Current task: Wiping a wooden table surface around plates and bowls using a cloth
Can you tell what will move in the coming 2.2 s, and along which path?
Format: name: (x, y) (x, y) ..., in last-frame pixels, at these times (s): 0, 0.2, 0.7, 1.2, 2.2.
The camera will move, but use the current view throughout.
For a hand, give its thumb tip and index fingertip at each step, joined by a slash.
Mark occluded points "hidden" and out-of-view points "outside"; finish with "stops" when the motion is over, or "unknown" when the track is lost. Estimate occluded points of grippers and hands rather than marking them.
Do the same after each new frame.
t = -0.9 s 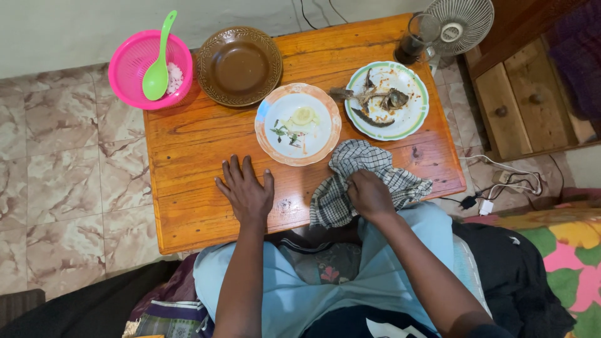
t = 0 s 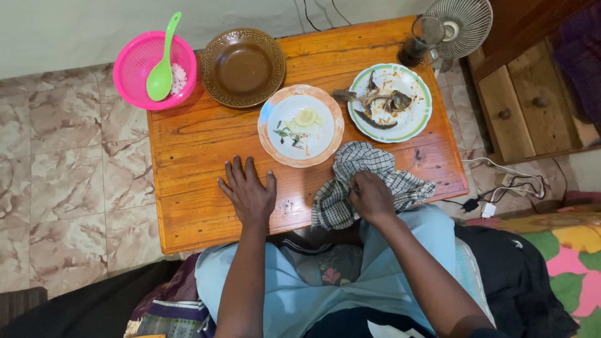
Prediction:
right hand: (353, 192)/(355, 187) (353, 191)/(354, 185) (353, 189)/(356, 185) (353, 192)/(355, 186) (340, 179)/(346, 187)

